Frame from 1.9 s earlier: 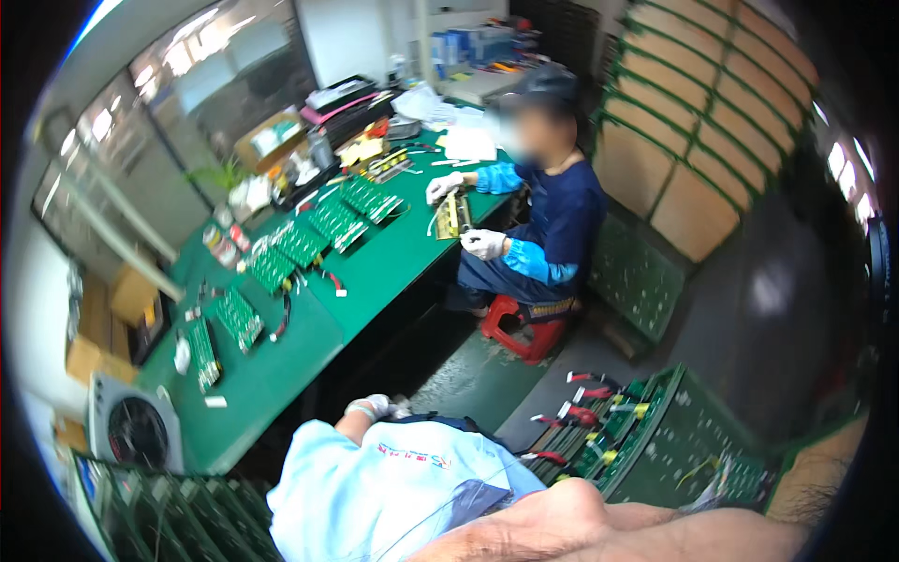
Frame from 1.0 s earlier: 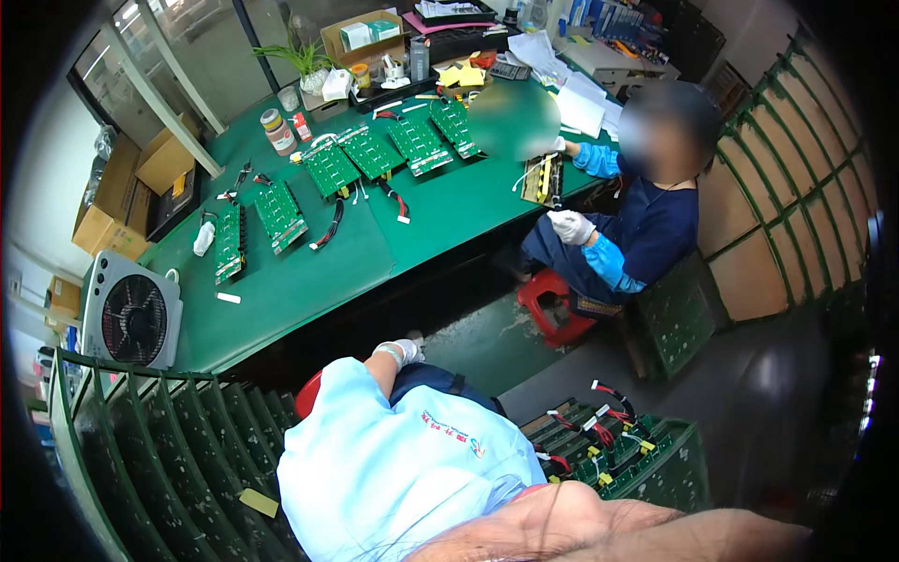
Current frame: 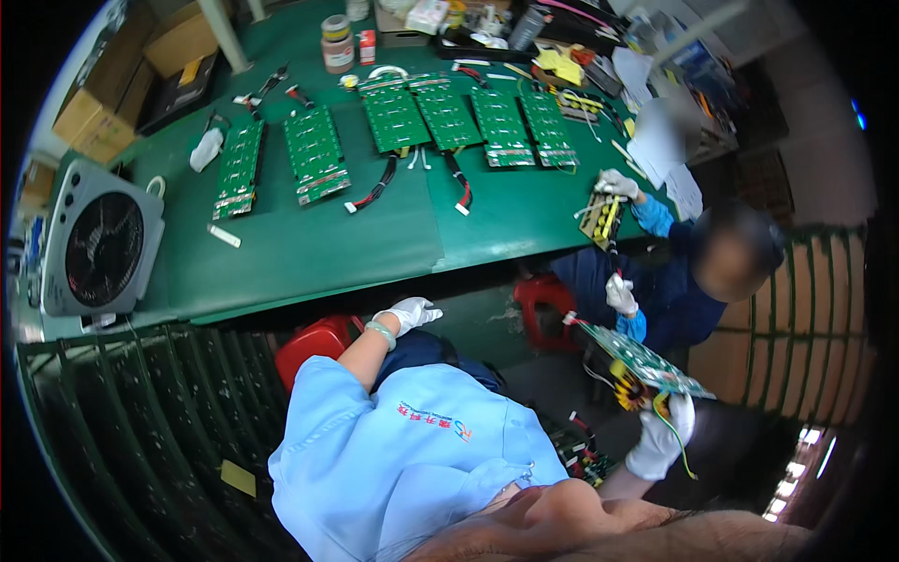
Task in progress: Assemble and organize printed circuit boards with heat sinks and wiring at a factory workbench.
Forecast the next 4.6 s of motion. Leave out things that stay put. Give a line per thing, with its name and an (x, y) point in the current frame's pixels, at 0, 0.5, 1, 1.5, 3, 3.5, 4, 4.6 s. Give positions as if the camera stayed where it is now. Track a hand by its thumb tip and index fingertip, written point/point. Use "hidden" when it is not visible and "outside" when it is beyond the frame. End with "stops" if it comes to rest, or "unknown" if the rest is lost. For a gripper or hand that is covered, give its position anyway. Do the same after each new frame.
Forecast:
green circuit board with wires: (643, 362) (496, 224) (442, 246) (389, 247) (388, 231) stops
green-framed wooden tray: (613, 509) (613, 509) (613, 509) (613, 509) (613, 509) (529, 556) outside outside
left hand: (440, 314)/(430, 309) (405, 256)/(383, 212) (366, 257)/(359, 248) (313, 262)/(311, 262) (477, 310)/(485, 304) (402, 305)/(406, 303) (431, 320)/(428, 322) (399, 333)/(397, 331)
right hand: (654, 400)/(669, 384) (578, 223)/(556, 202) (515, 212)/(491, 206) (436, 221)/(418, 216) (522, 493)/(524, 495) (470, 545)/(491, 554) outside outside

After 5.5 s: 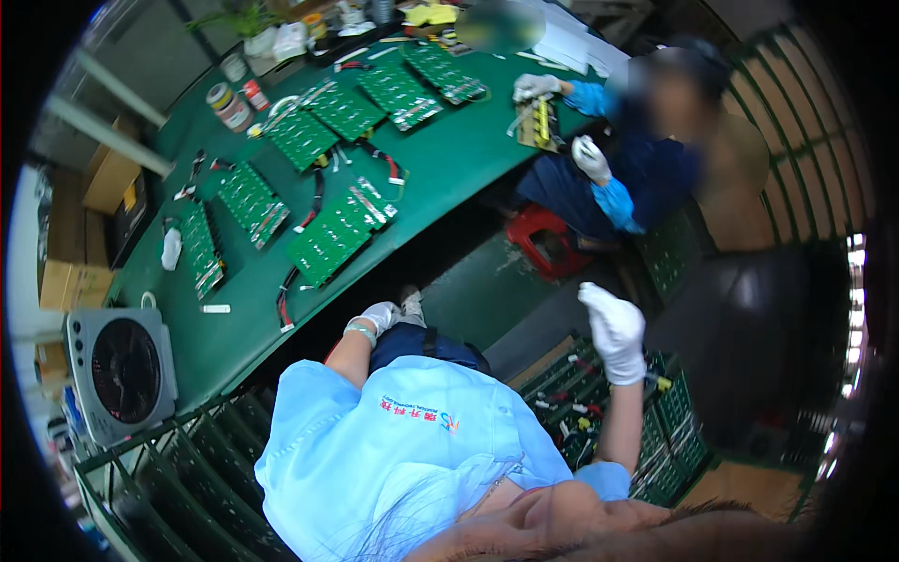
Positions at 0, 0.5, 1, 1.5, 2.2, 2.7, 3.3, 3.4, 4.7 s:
left hand: (400, 320)/(397, 316) (363, 355)/(364, 357) (389, 396)/(384, 407) (397, 388)/(388, 400) (340, 383)/(326, 400) (319, 352)/(311, 364) (295, 246)/(289, 251) (295, 234)/(289, 238) (334, 299)/(330, 294)
right hand: (596, 308)/(588, 296) (442, 246)/(433, 240) (437, 215)/(431, 190) (430, 203)/(427, 181) (441, 200)/(447, 180) (445, 206)/(452, 183) (432, 208)/(432, 189) (433, 211)/(431, 191) (431, 291)/(440, 296)

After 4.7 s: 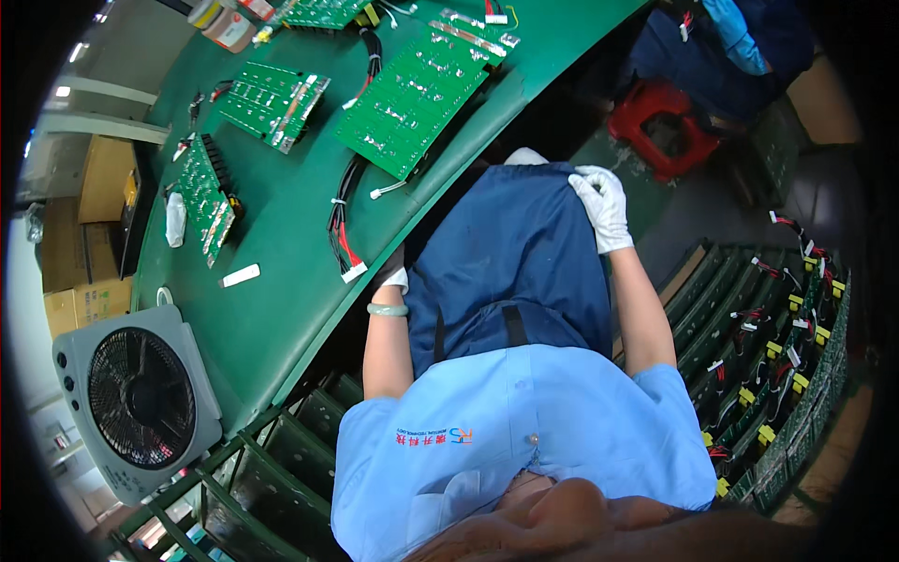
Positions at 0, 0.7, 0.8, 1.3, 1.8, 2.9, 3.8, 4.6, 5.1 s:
white-handled scraper blade: (240, 275) (240, 275) (240, 275) (240, 275) (250, 286) (263, 286) (492, 203) stops
left hand: (422, 228)/(415, 224) (416, 277)/(412, 274) (408, 287)/(404, 284) (367, 341)/(362, 325) (282, 282)/(263, 276) (275, 313)/(265, 308) (521, 214)/(530, 194) (507, 201)/(533, 190) (523, 214)/(538, 202)
right hand: (571, 184)/(583, 192) (556, 168)/(554, 155) (515, 183)/(510, 173) (420, 215)/(424, 216) (453, 245)/(451, 238) (450, 250)/(445, 243) (506, 235)/(503, 236) (507, 246)/(507, 258) (512, 244)/(508, 248)

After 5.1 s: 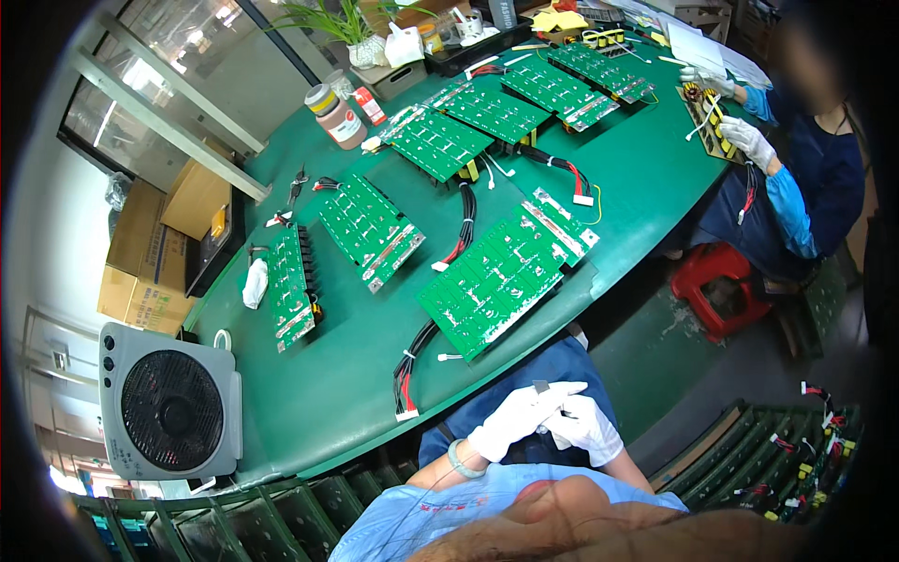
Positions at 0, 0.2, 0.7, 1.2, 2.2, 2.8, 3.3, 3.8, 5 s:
green circuit board with wires: (506, 274) (506, 274) (506, 274) (506, 274) (506, 274) (506, 274) (506, 274) (506, 274) (428, 342)
white-handled scraper blade: (539, 391) (536, 389) (533, 389) hidden hidden hidden (573, 411) (633, 266) (550, 305)
left hand: (562, 397)/(579, 386) (558, 390)/(577, 383) (555, 387)/(575, 378) (553, 389)/(564, 381) (548, 394)/(555, 387) (549, 393)/(550, 388) (541, 404)/(547, 403) (414, 381)/(383, 350) (356, 373)/(357, 352)
right hand: (546, 419)/(542, 419) (545, 423)/(544, 425) (543, 418)/(543, 421) (551, 429)/(549, 422) (558, 414)/(561, 403) (565, 414)/(569, 406) (573, 424)/(577, 421) (619, 279)/(617, 261) (547, 323)/(537, 318)

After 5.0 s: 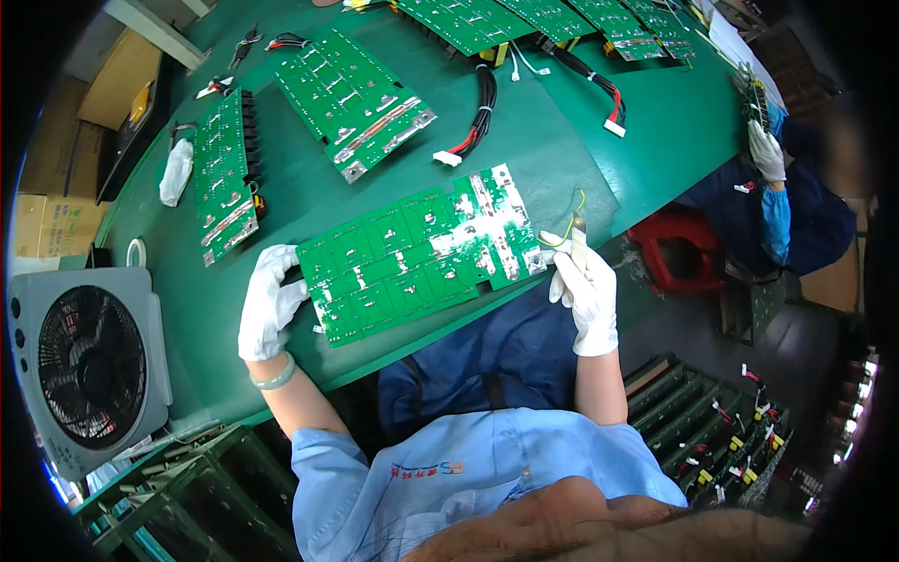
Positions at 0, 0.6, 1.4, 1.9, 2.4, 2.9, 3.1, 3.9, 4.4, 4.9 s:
green circuit board with wires: (419, 256) (417, 258) (419, 265) (418, 268) (420, 266) (425, 270) (426, 273) (429, 269) (434, 264) (440, 260)
white-handled scraper blade: (579, 236) (574, 229) (578, 248) (579, 248) (582, 245) (587, 244) (588, 247) (591, 248) stops
left hand: (306, 288)/(309, 260) (296, 253)/(305, 234) (289, 263)/(303, 258) (291, 269)/(305, 260) (294, 265)/(303, 261) (294, 266)/(310, 255) (293, 269)/(310, 258) (295, 271)/(305, 267) (296, 269)/(313, 257) (298, 265)/(314, 255)
right hand: (561, 252)/(546, 243) (549, 252)/(539, 242) (547, 269)/(542, 253) (547, 267)/(541, 254) (551, 260)/(542, 246) (557, 261)/(549, 243) (557, 261)/(549, 243) (562, 261)/(551, 245) (559, 268)/(564, 238) (569, 264)/(562, 247)

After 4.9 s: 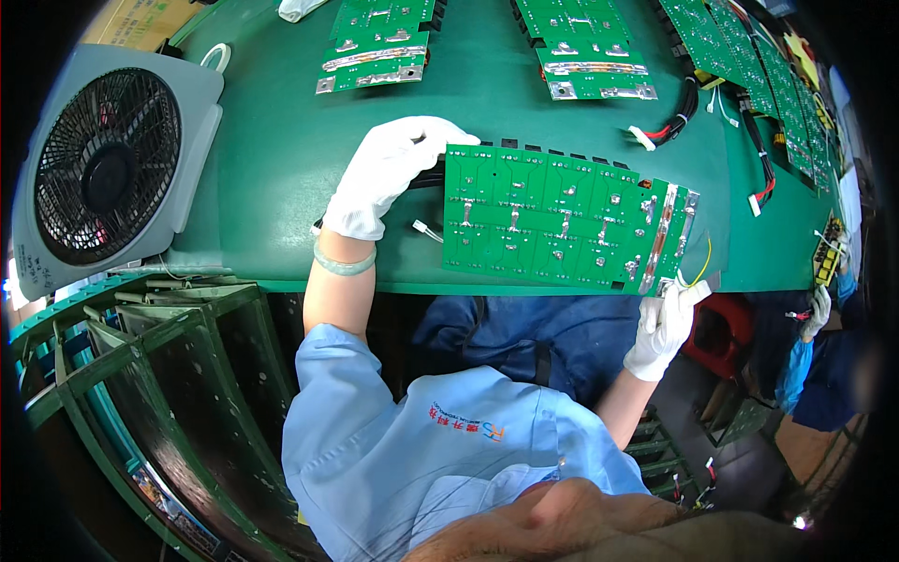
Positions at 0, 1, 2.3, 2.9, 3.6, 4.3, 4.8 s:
green circuit board with wires: (565, 218) (581, 220) (576, 224) (582, 223) (601, 223) stops
white-handled scraper blade: (697, 292) (666, 267) (582, 227) (655, 217) (710, 314) hidden hidden
left hand: (450, 143)/(468, 143) (478, 146)/(491, 147) (474, 150)/(484, 149) (482, 149)/(494, 146) (428, 109)/(427, 88) (428, 99)/(433, 83) (400, 90)/(408, 78)
right hand: (668, 290)/(671, 272) (675, 282)/(697, 245) (593, 246)/(610, 213) (659, 247)/(666, 223) (717, 311)/(703, 308) (646, 446)/(645, 441) (582, 482)/(575, 480)

